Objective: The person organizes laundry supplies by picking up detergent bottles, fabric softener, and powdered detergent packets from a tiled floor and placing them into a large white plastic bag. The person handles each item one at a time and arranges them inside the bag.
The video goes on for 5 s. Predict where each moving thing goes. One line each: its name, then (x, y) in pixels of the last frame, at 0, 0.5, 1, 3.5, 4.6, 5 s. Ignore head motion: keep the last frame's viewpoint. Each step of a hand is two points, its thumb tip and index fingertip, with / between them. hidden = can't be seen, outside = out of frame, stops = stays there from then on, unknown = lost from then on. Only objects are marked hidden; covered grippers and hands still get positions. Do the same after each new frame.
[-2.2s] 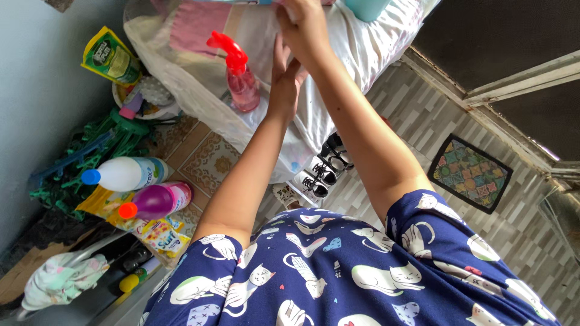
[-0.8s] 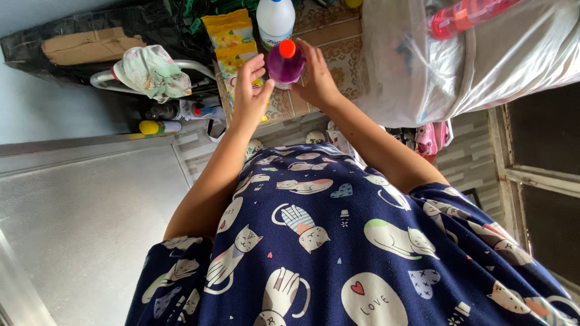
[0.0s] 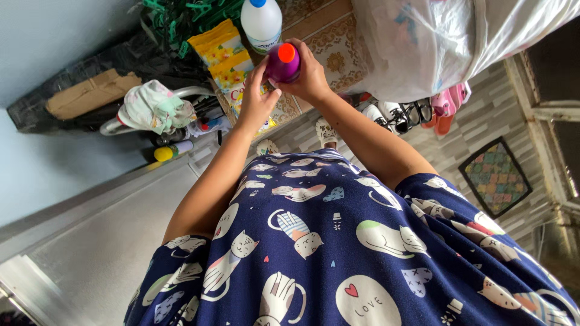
purple bleach bottle with orange cap: (283, 65) (313, 65) (390, 73) outside outside outside
left hand: (279, 90)/(268, 56) (299, 97)/(286, 53) (376, 124)/(377, 67) (479, 78)/(520, 19) (539, 30)/outside (531, 34)/outside
right hand: (274, 82)/(290, 41) (313, 87)/(333, 38) (393, 105)/(448, 47) outside outside outside

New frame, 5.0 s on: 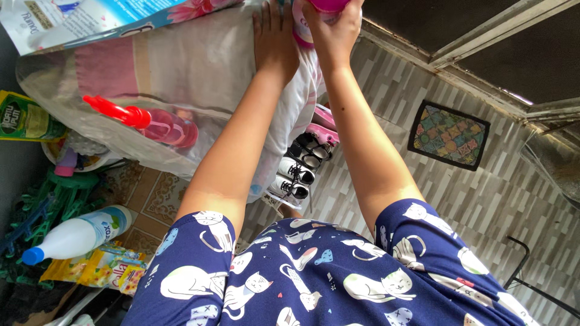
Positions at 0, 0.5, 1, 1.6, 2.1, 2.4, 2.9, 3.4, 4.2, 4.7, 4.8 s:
purple bleach bottle with orange cap: (319, 14) (314, 3) (294, 6) (294, 6) hidden hidden hidden hidden hidden hidden hidden
white bleach bottle with blue cap: (80, 235) (80, 235) (80, 235) (80, 235) (94, 214) (98, 203) (135, 216) (196, 221) (223, 131) (221, 101) (224, 97)
left hand: (291, 38)/(285, 3) (286, 78)/(284, 37) (255, 143)/(250, 110) (160, 262)/(140, 252) (121, 307)/(96, 304) (114, 312)/(91, 307) (119, 298)/(102, 288) (190, 262)/(141, 238) (208, 189)/(160, 169) (201, 171)/(154, 156) (201, 169)/(153, 154)
right hand: (307, 3)/outside (298, 17)/outside (260, 117)/(301, 54) (161, 240)/(123, 234) (111, 224)/(80, 196) (101, 220)/(78, 193) (128, 242)/(109, 214) (169, 276)/(156, 238) (189, 194)/(193, 146) (182, 171)/(184, 117) (183, 168)/(189, 114)

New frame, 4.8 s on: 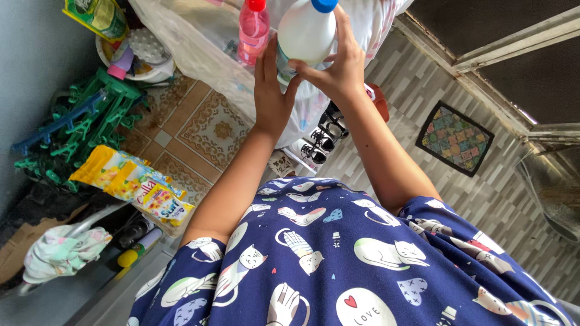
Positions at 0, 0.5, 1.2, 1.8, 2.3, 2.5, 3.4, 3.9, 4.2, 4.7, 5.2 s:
white bleach bottle with blue cap: (306, 34) (293, 26) stops
small yellow Surf sachet: (170, 210) (170, 210) (170, 210) (158, 194) (143, 188) (146, 166) (153, 150) stops
yellow Calla detergent packet: (141, 187) (141, 187) (141, 187) (141, 187) (141, 187) (141, 187) (87, 181) (82, 192) (92, 199) (93, 198) (115, 166)
left hand: (301, 73)/(273, 36) (269, 99)/(240, 65) (158, 209)/(123, 201) (168, 209)/(145, 202) (157, 200)/(139, 191) (160, 188)/(135, 175) (110, 201)/(84, 189) (83, 206)/(58, 198) (84, 201)/(70, 197) (83, 208)/(78, 209) (129, 177)/(91, 164)
right hand: (293, 62)/outside (281, 83)/(333, 30) (161, 170)/(146, 153) (171, 182)/(172, 173) (164, 175)/(167, 173) (173, 154)/(177, 151) (131, 159)/(129, 151) (135, 168)/(134, 164) (140, 180)/(139, 174) (143, 179)/(134, 173) (164, 148)/(160, 141)

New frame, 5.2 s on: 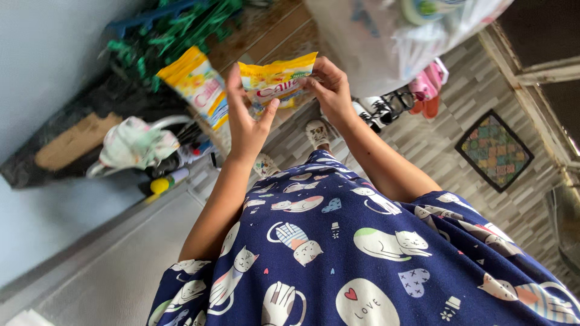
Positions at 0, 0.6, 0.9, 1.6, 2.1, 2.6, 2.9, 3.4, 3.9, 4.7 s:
yellow Calla detergent packet: (276, 83) (443, 76) (497, 32) outside outside stops
yellow Calla detergent packet: (201, 91) (201, 91) (201, 91) (201, 91) (201, 91) (201, 91) (201, 91) (175, 52) (174, 52) (341, 55)
left hand: (274, 101)/(242, 75) (422, 96)/(424, 71) (459, 102)/(484, 67) (463, 80)/(488, 53) (408, 63)/(425, 35) (259, 90)/(250, 63) (204, 108)/(186, 87) (180, 116)/(164, 95) (178, 108)/(164, 87) (315, 75)/(308, 63)
right hand: (303, 82)/(303, 73) (440, 97)/(440, 84) (504, 59)/(501, 51) outside (470, 32)/(498, 17) (265, 72)/(263, 58) (214, 77)/(211, 66) (202, 58)/(206, 43) (201, 64)/(202, 58) (354, 85)/(359, 77)

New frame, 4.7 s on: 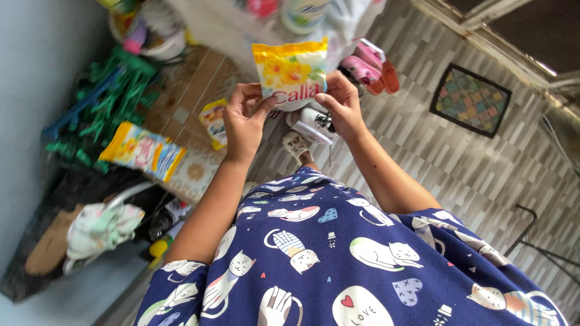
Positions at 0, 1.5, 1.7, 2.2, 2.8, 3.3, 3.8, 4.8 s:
yellow Calla detergent packet: (292, 77) outside outside stops
yellow Calla detergent packet: (145, 151) (145, 151) (145, 151) (145, 151) (145, 151) (149, 133) (153, 124) (270, 111)
left hand: (276, 100)/(266, 92) (361, 66)/(365, 47) (352, 67)/(356, 47) (320, 74)/(317, 56) (203, 157)/(179, 144) (167, 203)/(153, 196) (161, 202)/(148, 194) (261, 133)/(257, 130)
right hand: (316, 97)/(319, 87) outside outside outside (209, 136)/(200, 126) (179, 133)/(174, 117) (174, 126)/(175, 120) (288, 120)/(294, 101)

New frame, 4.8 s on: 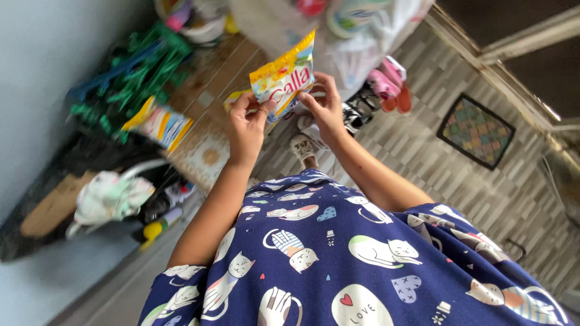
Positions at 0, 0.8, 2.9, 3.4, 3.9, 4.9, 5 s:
yellow Calla detergent packet: (285, 81) outside outside outside hidden hidden hidden
yellow Calla detergent packet: (159, 124) (159, 124) (159, 124) (159, 124) (159, 124) (142, 93) (141, 94)
left hand: (272, 102)/(268, 100) (368, 76)/(370, 53) (330, 54)/(328, 30) (322, 59)/(319, 36) (221, 109)/(206, 94) (132, 172)/(121, 162) (132, 171)/(123, 161)
right hand: (301, 96)/(309, 79) (472, 5)/outside outside (392, 1)/outside (224, 80)/(215, 71) (156, 90)/(159, 83) (157, 91)/(159, 84)

